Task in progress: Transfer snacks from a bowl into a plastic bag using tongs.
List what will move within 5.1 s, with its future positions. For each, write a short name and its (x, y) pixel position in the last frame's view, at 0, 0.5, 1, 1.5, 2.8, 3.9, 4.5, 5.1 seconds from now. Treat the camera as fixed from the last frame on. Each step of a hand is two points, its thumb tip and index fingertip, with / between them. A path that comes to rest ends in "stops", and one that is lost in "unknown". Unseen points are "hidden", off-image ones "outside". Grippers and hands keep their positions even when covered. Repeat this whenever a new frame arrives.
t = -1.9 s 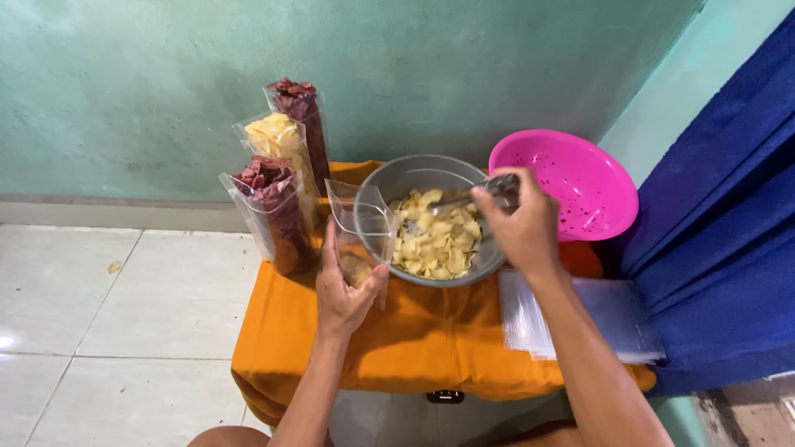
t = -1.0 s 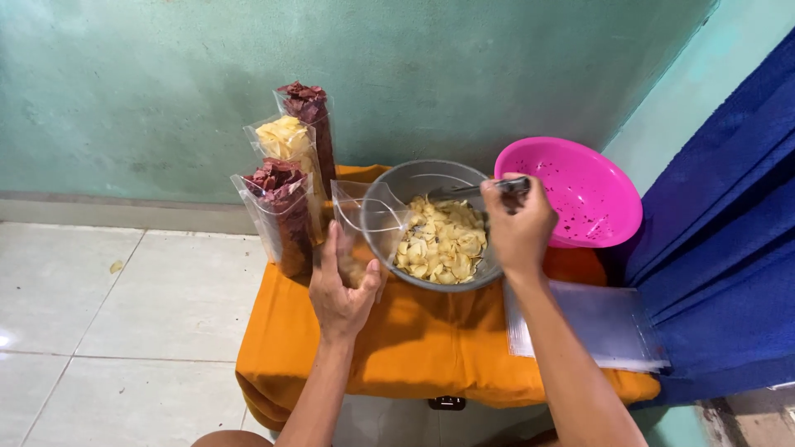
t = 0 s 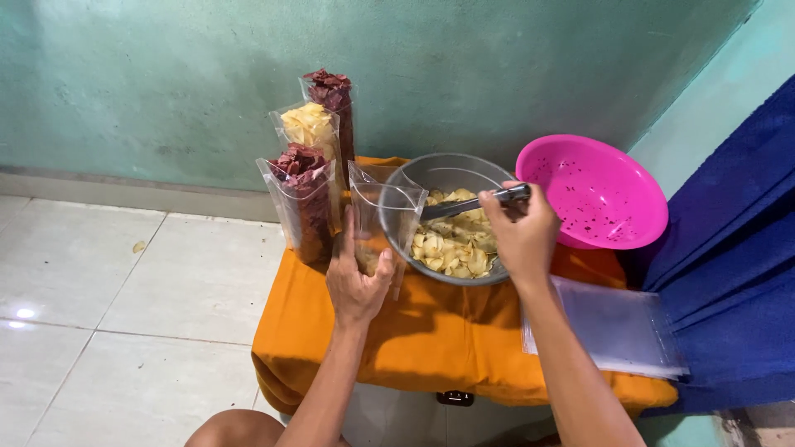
metal tongs: (472, 202) (518, 164) (507, 182) (478, 205) (469, 202) (506, 139) (482, 193) (515, 166)
right hand: (485, 198)/(507, 188) (565, 149)/(575, 162) (541, 170)/(555, 172) (493, 192)/(509, 189) (486, 181)/(506, 186) (550, 124)/(563, 121) (498, 176)/(515, 177) (558, 147)/(570, 152)

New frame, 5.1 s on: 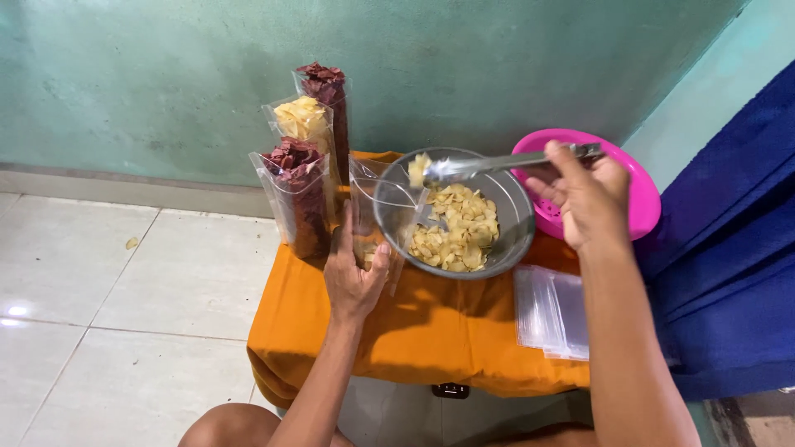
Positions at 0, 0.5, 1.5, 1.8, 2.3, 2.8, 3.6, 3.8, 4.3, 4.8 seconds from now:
metal tongs: (509, 161) (485, 141) (520, 192) (513, 186) (515, 186) (478, 187) (479, 166) (464, 183) (501, 165) (493, 174)
right hand: (552, 142)/(564, 147) (526, 117)/(542, 111) (529, 185)/(554, 175) (523, 175)/(543, 173) (531, 170)/(554, 176) (497, 165)/(517, 171) (494, 159)/(516, 154) (460, 180)/(476, 165) (513, 151)/(533, 150) (510, 160)/(529, 163)

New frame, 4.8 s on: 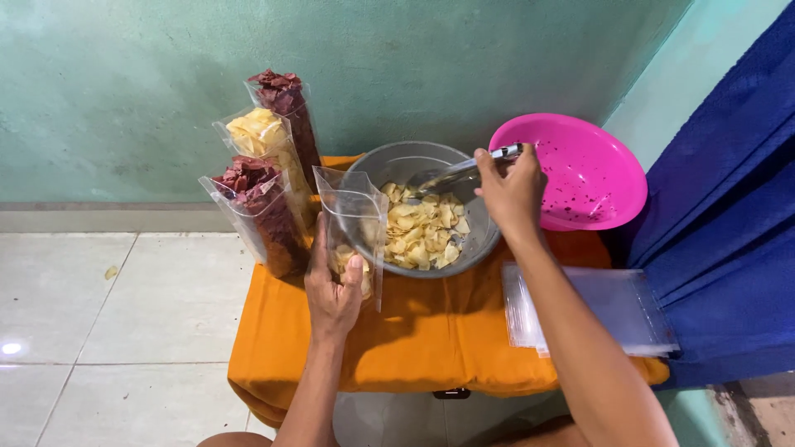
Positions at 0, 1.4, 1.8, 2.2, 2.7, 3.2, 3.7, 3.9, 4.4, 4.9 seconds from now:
metal tongs: (465, 169) (473, 169) (453, 173) (476, 130) (459, 171) (453, 213) (436, 202) stops
clear plastic bag partly filled with yellow chips: (352, 236) (348, 235) (347, 236) (352, 236) (349, 238) (371, 243) (387, 264) (403, 275) (425, 276) (394, 265)
left hand: (357, 259)/(324, 216) (356, 262)/(316, 220) (355, 260)/(317, 216) (359, 265)/(318, 221) (364, 266)/(317, 223) (375, 276)/(340, 231) (409, 313)/(362, 251) (417, 352)/(366, 257) (394, 310)/(396, 303) (363, 296)/(367, 290)
right hand: (480, 153)/(502, 153) (493, 151)/(516, 149) (469, 156)/(488, 157) (524, 107)/(537, 116) (470, 164)/(498, 156) (457, 224)/(474, 209) (393, 297)/(407, 256) (378, 308)/(397, 267) (404, 315)/(427, 261) (414, 301)/(427, 267)

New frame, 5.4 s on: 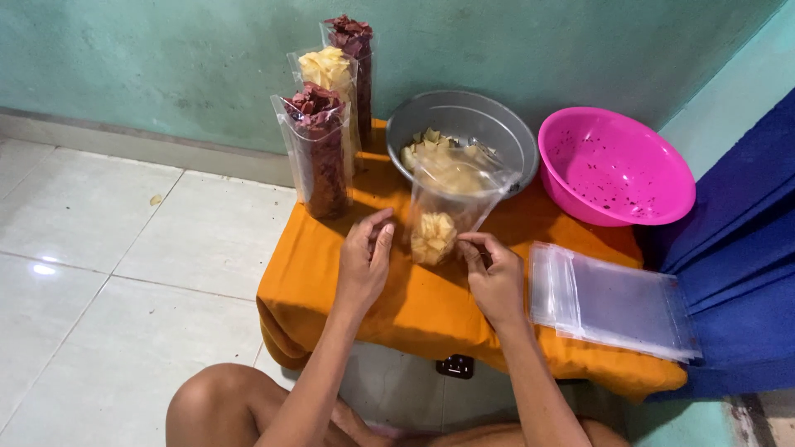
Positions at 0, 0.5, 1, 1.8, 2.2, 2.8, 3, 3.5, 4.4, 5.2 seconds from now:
metal tongs: (478, 165) (478, 165) (478, 165) (478, 165) (478, 165) (478, 165) (478, 165) (478, 165) (526, 116) (477, 123)
clear plastic bag partly filled with yellow chips: (447, 211) (453, 198) (455, 191) (402, 198) (406, 199) (486, 215) (498, 212) (427, 207) (410, 162) (418, 155)
left hand: (387, 224)/(391, 209) (398, 231)/(399, 214) (409, 237)/(412, 222) (447, 225)/(394, 160) (430, 245)/(403, 205) (446, 260)/(403, 201) (420, 234)/(412, 227) (452, 219)/(419, 177) (424, 183)/(403, 149) (416, 161)/(398, 127)
right hand: (462, 239)/(458, 238) (464, 240)/(461, 234) (466, 243)/(464, 232) (446, 254)/(436, 251) (444, 252)/(438, 247) (454, 237)/(479, 208) (457, 235)/(487, 203) (450, 272)/(444, 224) (540, 89)/(564, 72) (493, 105)/(506, 100)

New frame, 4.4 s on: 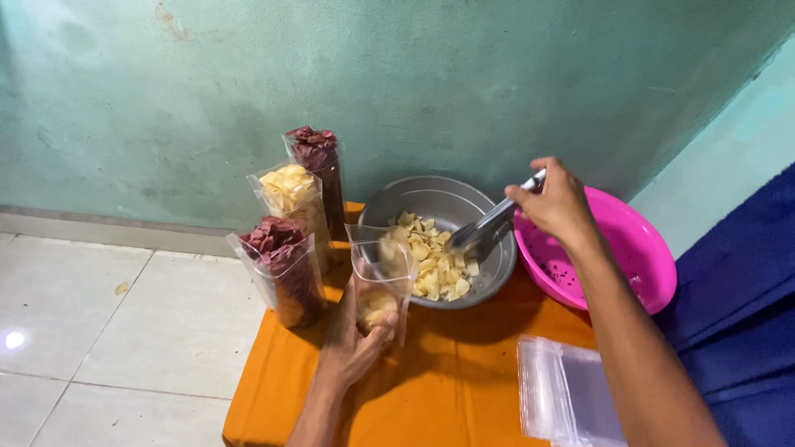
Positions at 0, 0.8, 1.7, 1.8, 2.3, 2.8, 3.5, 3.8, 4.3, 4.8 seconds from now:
metal tongs: (497, 214) (449, 218) (464, 230) (461, 233) (511, 184) (486, 178) (466, 211) (454, 218) (505, 177) (510, 220)
left hand: (394, 312)/(372, 267) (381, 304)/(362, 254) (356, 310)/(345, 263) (354, 310)/(342, 264) (361, 315)/(345, 266) (364, 314)/(345, 263) (353, 309)/(339, 264) (352, 308)/(339, 264) (367, 311)/(343, 265) (367, 310)/(346, 265)
right hand: (508, 190)/(530, 170) (463, 204)/(475, 194) (484, 215)/(509, 206) (477, 216)/(499, 207) (560, 157)/(582, 148) (512, 149)/(546, 111) (486, 194)/(510, 189) (469, 200)/(493, 195) (548, 145)/(573, 133) (529, 198)/(558, 179)

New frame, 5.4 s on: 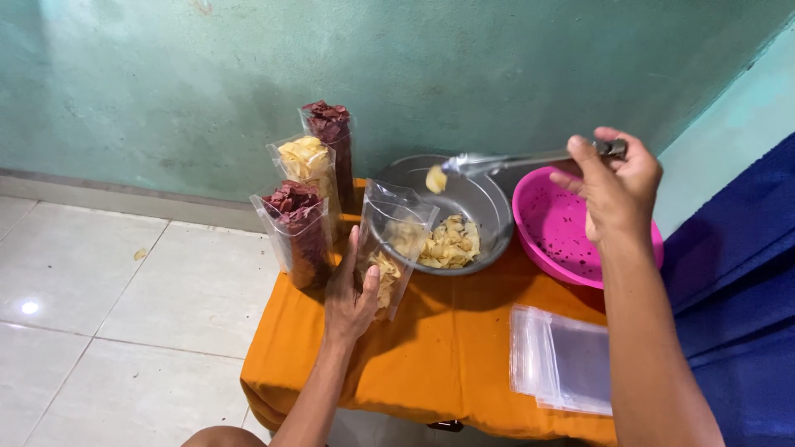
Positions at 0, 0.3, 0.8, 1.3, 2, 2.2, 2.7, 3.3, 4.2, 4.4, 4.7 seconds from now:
metal tongs: (534, 158) (509, 156) (516, 215) (538, 146) (494, 219) (511, 214) (511, 213) (509, 173) (519, 173) (506, 173) (486, 226)
right hand: (576, 140)/(597, 134) (553, 134)/(576, 121) (533, 196)/(548, 179) (581, 127)/(607, 115) (512, 206)/(531, 184) (534, 195)/(557, 177) (535, 197)/(553, 174) (553, 155)/(574, 148) (565, 158)/(585, 154) (550, 154)/(574, 149) (508, 209)/(533, 195)

